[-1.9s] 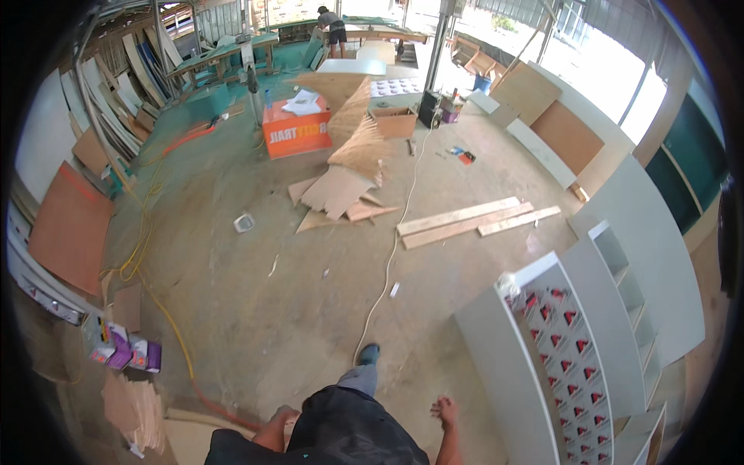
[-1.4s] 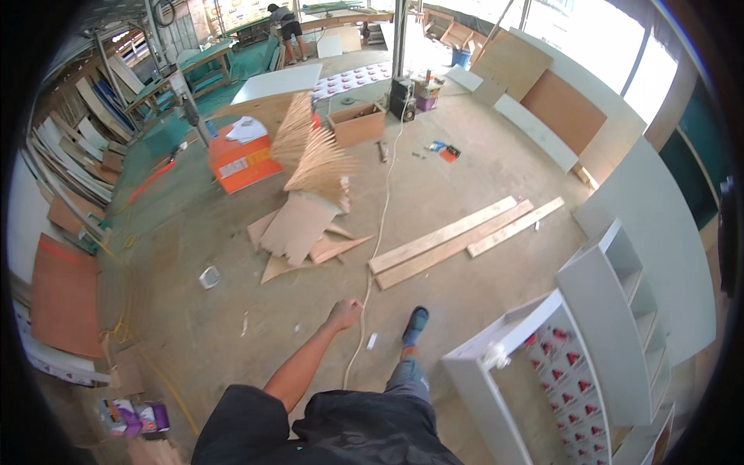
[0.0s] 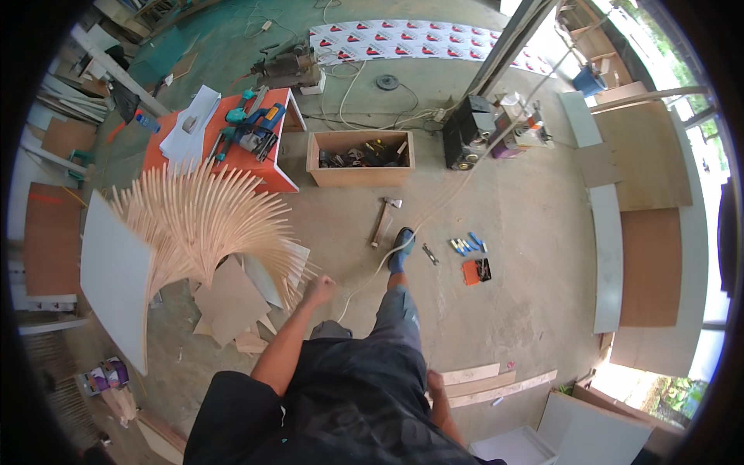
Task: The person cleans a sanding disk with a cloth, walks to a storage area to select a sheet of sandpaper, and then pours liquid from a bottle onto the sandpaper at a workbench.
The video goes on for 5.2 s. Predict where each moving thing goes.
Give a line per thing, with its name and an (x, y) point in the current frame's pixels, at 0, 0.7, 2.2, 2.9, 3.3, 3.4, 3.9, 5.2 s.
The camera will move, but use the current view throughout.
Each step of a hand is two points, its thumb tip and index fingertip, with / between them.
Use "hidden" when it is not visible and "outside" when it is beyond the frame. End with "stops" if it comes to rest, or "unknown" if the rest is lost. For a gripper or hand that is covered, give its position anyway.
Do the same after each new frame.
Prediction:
left hand: (332, 282)/(330, 284) (373, 250)/(350, 239) (340, 201)/(333, 210) (346, 164)/(340, 170) (337, 170)/(331, 178) (336, 176)/(330, 184) (339, 173)/(332, 176) (338, 179)/(330, 187)
right hand: (424, 371)/(420, 372) (430, 239)/(432, 239) (409, 193)/(409, 199) (450, 234)/(447, 237) (430, 231)/(430, 237) (433, 226)/(432, 231) (431, 257)/(430, 260) (439, 236)/(439, 238)

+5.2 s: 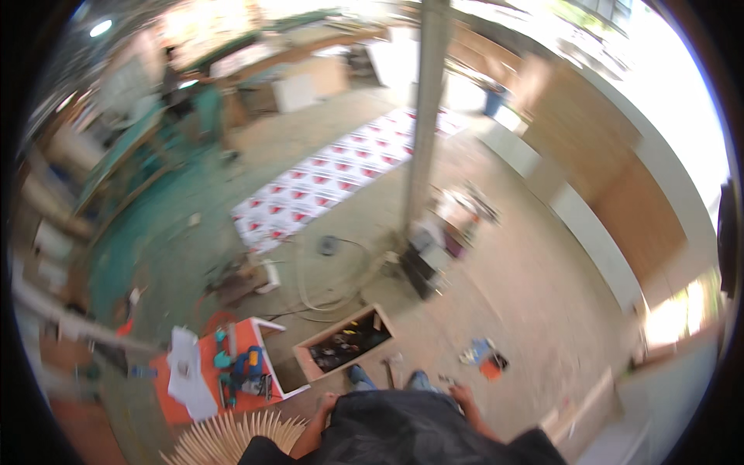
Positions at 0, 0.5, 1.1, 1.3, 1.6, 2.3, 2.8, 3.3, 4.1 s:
right hand: (446, 390)/(447, 389) (447, 381)/(447, 386) (450, 389)/(451, 388) (449, 388)/(448, 386) (445, 379)/(445, 378) (438, 362)/(438, 362) (443, 365)/(443, 364) (442, 361)/(442, 359) (447, 383)/(445, 381)

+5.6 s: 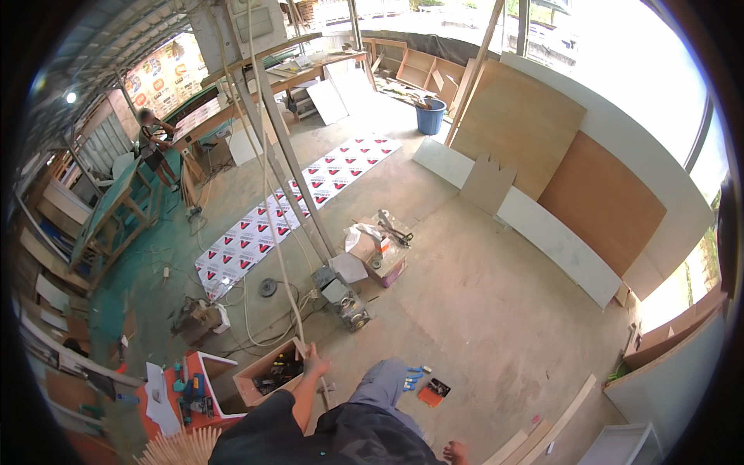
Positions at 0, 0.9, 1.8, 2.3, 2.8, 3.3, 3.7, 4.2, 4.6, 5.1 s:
red sandpaper roll: hidden hidden hidden hidden hidden hidden hidden hidden (305, 102) (315, 121)
long white power cable: (291, 296) (169, 215) hidden hidden hidden hidden hidden hidden hidden hidden
left hand: (328, 358)/(311, 342) (441, 207)/(438, 211) (396, 198)/(392, 205) (362, 125)/(361, 129) (348, 143)/(347, 149) (294, 98)/(294, 101) (302, 110)/(300, 113) (300, 117)/(298, 118) (296, 105)/(295, 107) (294, 118)/(292, 119)
right hand: (449, 442)/(447, 443) (497, 293)/(496, 295) (463, 147)/(462, 151) (429, 137)/(430, 140) (385, 98)/(386, 100) (338, 103)/(339, 105) (304, 103)/(305, 103) (300, 97)/(305, 95) (305, 100)/(304, 99) (310, 124)/(313, 119)

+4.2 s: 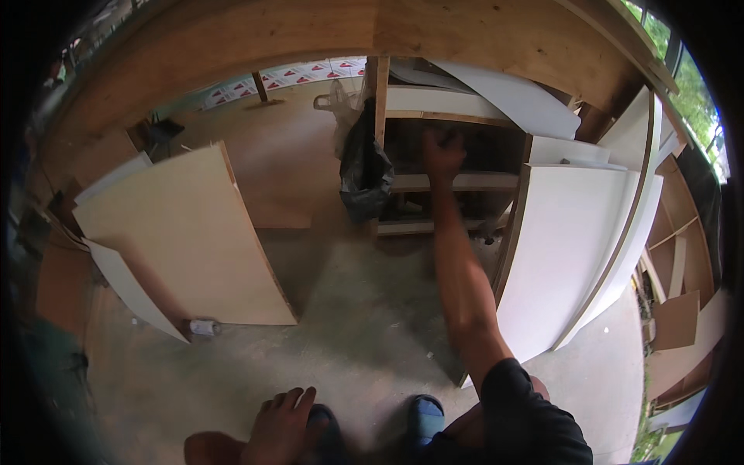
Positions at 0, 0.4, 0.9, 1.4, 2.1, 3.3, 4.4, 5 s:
red sandpaper roll: hidden (428, 206) (425, 283) (410, 268) (303, 301) (298, 303) (328, 353) (335, 349)
left hand: (326, 428)/(312, 400) (334, 287)/(333, 275) (299, 345)/(289, 324) (318, 342)/(308, 312) (280, 303)/(276, 278) (226, 290)/(259, 309) (241, 299)/(246, 312) (238, 299)/(244, 318)
right hand: (419, 132)/(446, 132) (439, 188)/(433, 176) (398, 282)/(422, 265) (411, 267)/(420, 249) (332, 273)/(311, 263) (331, 291)/(310, 264) (311, 293)/(307, 290) (319, 285)/(316, 288)

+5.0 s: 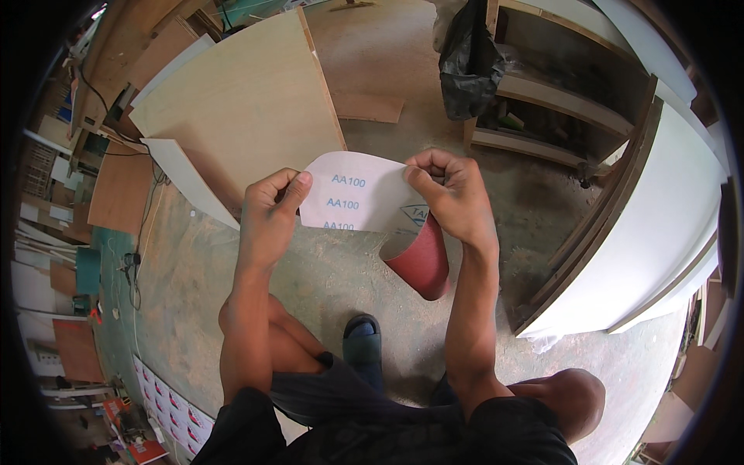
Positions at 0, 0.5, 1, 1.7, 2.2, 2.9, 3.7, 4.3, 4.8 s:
red sandpaper roll: (414, 253) (400, 251) (392, 268) (421, 252) (413, 251) (413, 237) (508, 148) (560, 72) hidden
small AA100 sandpaper sheet: hidden hidden hidden hidden hidden (307, 228) (282, 238) (277, 249) (284, 246)
left hand: (308, 173)/(312, 197) (321, 186)/(314, 153) (353, 194)/(350, 199) (325, 206)/(323, 215) (312, 206)/(311, 219) (314, 182)/(310, 192) (259, 184)/(266, 198) (258, 191)/(263, 208) (270, 192)/(272, 207)
right hand: (413, 171)/(408, 175) (391, 181)/(391, 180) (368, 199)/(372, 202) (341, 222)/(346, 213) (327, 248)/(335, 238) (360, 258)/(352, 251) (541, 168)/(539, 154) (536, 77)/(539, 74) (528, 73)/(541, 60)

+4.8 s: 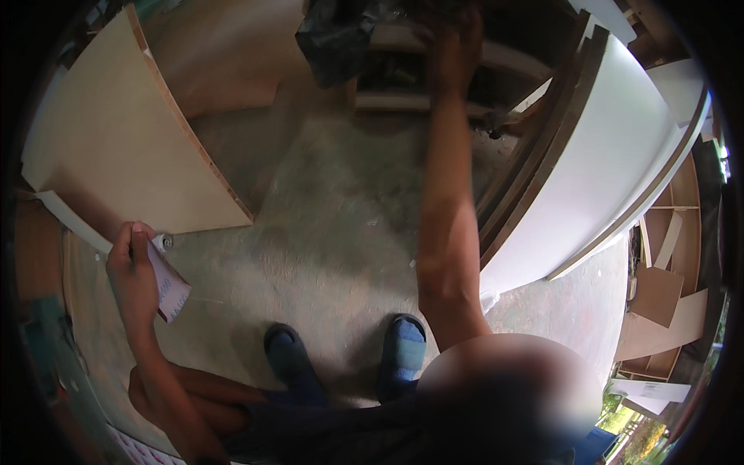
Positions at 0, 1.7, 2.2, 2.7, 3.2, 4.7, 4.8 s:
small AA100 sandpaper sheet: (169, 285) (189, 304) (238, 237) (378, 256) hidden hidden hidden
left hand: (137, 226)/(146, 241) (140, 244)/(162, 259) (219, 182)/(222, 194) (364, 260)/(358, 282) unknown
right hand: (433, 16)/(451, 2) (390, 147)/(382, 155) (250, 240)/(245, 242) (435, 282)/(415, 290) unknown

